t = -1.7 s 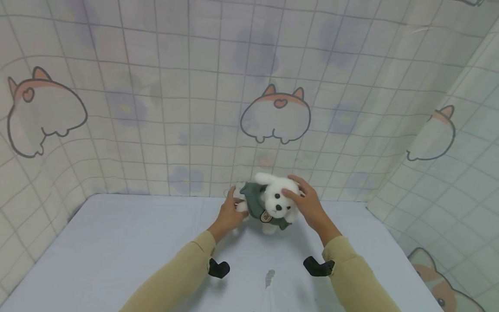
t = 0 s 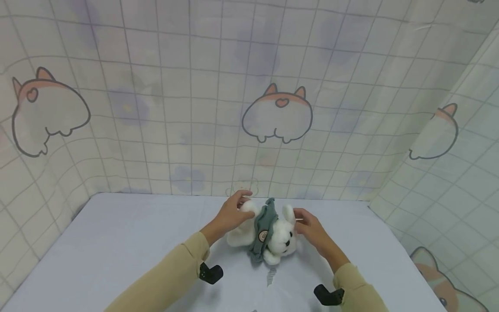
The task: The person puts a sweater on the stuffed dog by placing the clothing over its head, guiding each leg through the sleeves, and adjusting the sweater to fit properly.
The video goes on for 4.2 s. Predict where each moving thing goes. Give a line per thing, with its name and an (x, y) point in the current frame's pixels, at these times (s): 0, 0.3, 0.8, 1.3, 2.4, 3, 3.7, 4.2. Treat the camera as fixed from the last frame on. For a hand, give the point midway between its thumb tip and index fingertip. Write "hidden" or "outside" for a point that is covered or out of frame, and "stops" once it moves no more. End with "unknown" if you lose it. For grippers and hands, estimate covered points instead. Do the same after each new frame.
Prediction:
white stuffed dog: (266, 232) (266, 233) (264, 233) (264, 234) (261, 237) (258, 242) stops
small green sweater: (263, 231) (263, 231) (262, 231) (261, 232) (252, 231) (250, 234) (246, 233) (243, 232)
left hand: (253, 201) (253, 204) (250, 209) (250, 206) (246, 205) (244, 211) (252, 209) (243, 206)
right hand: (290, 216) (285, 202) (270, 199) (273, 204) (267, 216) (260, 213) stops

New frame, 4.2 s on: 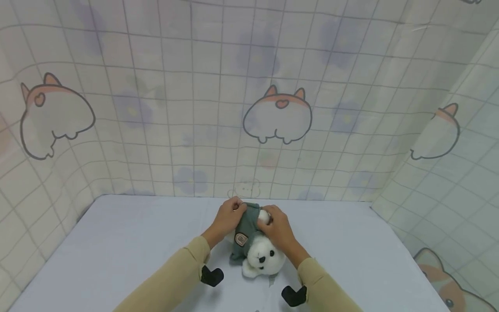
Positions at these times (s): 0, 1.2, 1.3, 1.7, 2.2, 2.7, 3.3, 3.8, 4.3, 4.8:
white stuffed dog: (257, 244) (252, 243) (252, 243) (252, 244) (251, 244) (251, 246) (251, 245) (252, 245) (256, 243) (267, 238)
small green sweater: (245, 232) (239, 235) (239, 236) (238, 236) (238, 237) (238, 240) (238, 239) (240, 237) (244, 233) (262, 226)
left hand: (245, 206) (229, 210) (230, 210) (243, 207) (245, 204) (245, 207) (244, 216) (244, 211) (234, 209) (233, 210)
right hand: (258, 213) (253, 212) (251, 213) (248, 212) (250, 206) (245, 206) (251, 209) (252, 209) (259, 206) (282, 208)

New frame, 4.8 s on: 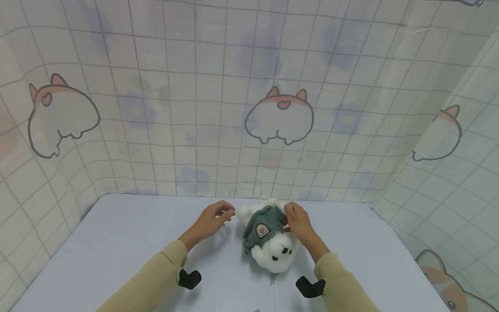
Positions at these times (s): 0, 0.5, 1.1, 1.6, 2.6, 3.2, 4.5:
white stuffed dog: (268, 237) (279, 236) (264, 237) (252, 234) stops
small green sweater: (263, 225) (279, 225) (272, 233) (259, 232) (258, 231) (259, 234) (263, 236)
left hand: (235, 209) (239, 212) (250, 213) (247, 207) (249, 214) (256, 214) (260, 214)
right hand: (283, 208) (300, 221) (290, 241) (274, 248) (274, 215) (276, 220) (266, 212)

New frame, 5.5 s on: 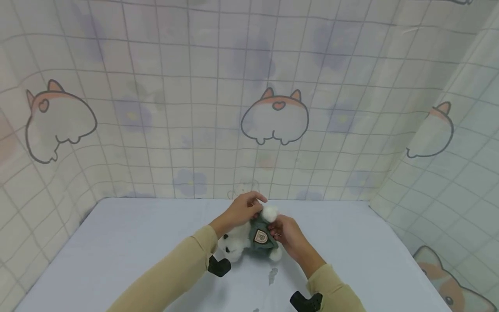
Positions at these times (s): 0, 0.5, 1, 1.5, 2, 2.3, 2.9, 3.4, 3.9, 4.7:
white stuffed dog: (250, 237) (250, 237) (249, 236) (249, 235) (249, 235) (252, 227) (258, 223) (256, 220) (251, 216) (250, 216)
small green sweater: (261, 236) (260, 236) (259, 233) (259, 234) (260, 234) (260, 228) (256, 225) (252, 225) (251, 216) (250, 215)
left hand: (262, 202) (264, 208) (246, 206) (230, 215) (237, 216) (240, 210) (240, 210) (246, 196) (238, 193) (241, 222)
right hand: (269, 217) (268, 215) (278, 208) (277, 216) (276, 214) (276, 209) (278, 206) (270, 229) (258, 233) (257, 223)

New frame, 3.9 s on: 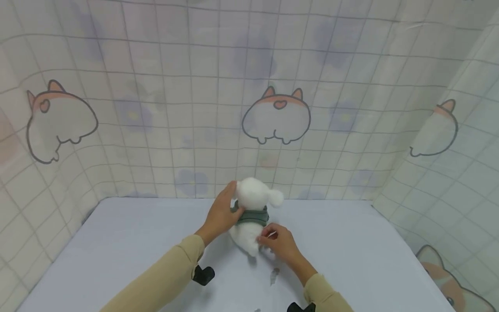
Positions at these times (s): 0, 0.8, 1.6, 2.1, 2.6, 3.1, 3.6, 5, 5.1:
white stuffed dog: (252, 216) (251, 215) (252, 222) (252, 215) (251, 222) (251, 213) (250, 215) (271, 210) (273, 210)
small green sweater: (252, 216) (251, 215) (250, 230) (250, 223) (249, 231) (249, 222) (248, 223) (265, 219) (266, 218)
left hand: (240, 193) (243, 222) (235, 240) (236, 239) (233, 244) (233, 235) (233, 223) (253, 218) (251, 214)
right hand: (259, 233) (258, 223) (263, 241) (263, 239) (265, 243) (261, 235) (257, 219) (270, 212) (272, 211)

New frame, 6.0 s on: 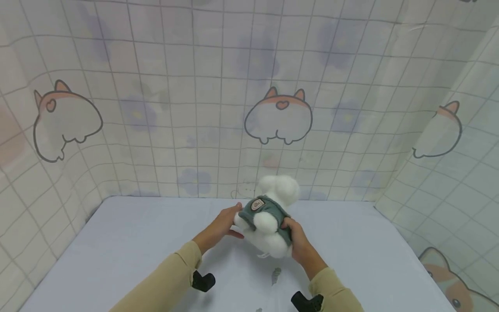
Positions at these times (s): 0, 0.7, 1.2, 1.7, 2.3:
white stuffed dog: (271, 216) (258, 208) (262, 207) (257, 206) (253, 205)
small green sweater: (266, 213) (255, 205) (259, 218) (255, 220) (252, 220)
right hand: (278, 218) (270, 210) (264, 208) (260, 210) (257, 210)

